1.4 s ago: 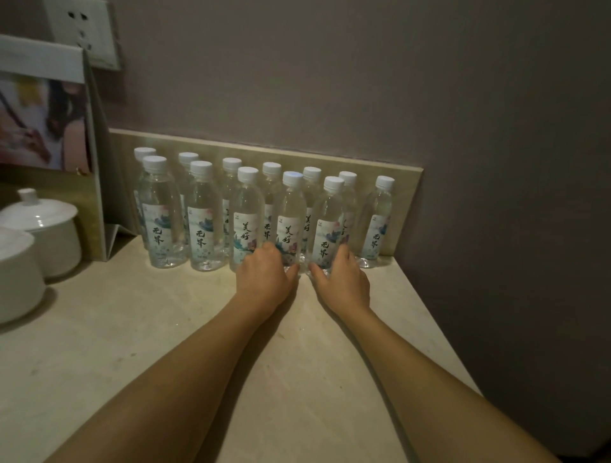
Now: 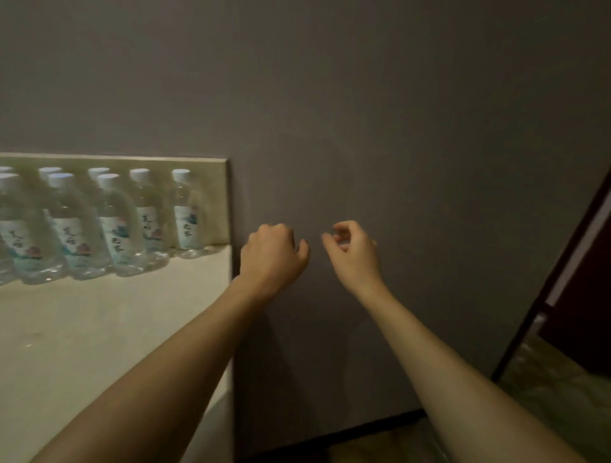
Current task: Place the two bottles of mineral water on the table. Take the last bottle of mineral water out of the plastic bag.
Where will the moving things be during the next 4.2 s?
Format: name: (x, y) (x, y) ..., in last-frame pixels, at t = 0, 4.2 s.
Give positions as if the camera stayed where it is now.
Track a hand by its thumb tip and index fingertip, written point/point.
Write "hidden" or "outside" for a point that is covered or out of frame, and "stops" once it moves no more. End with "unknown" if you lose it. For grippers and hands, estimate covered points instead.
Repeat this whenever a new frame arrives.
left hand: (307, 236)/(290, 247) (462, 416)/(457, 413)
right hand: (325, 234)/(332, 229) (464, 416)/(463, 412)

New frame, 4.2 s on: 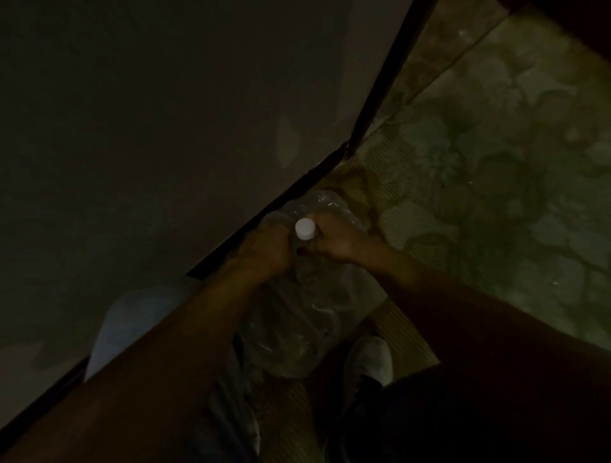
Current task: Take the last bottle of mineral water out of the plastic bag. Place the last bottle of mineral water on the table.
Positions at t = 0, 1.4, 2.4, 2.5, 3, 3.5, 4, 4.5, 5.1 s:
clear plastic bag: (307, 291) (260, 344) (260, 344) (260, 344) hidden hidden hidden hidden hidden

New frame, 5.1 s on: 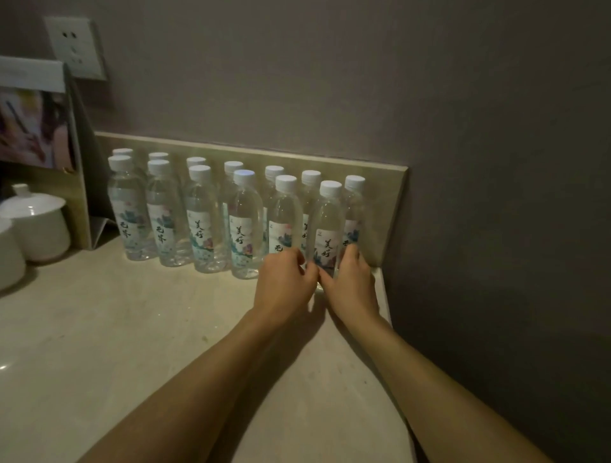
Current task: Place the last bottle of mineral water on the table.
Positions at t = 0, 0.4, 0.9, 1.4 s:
left hand: (312, 255)/(308, 263) (311, 256)/(310, 264) (311, 264)/(305, 262) (293, 261)/(281, 251)

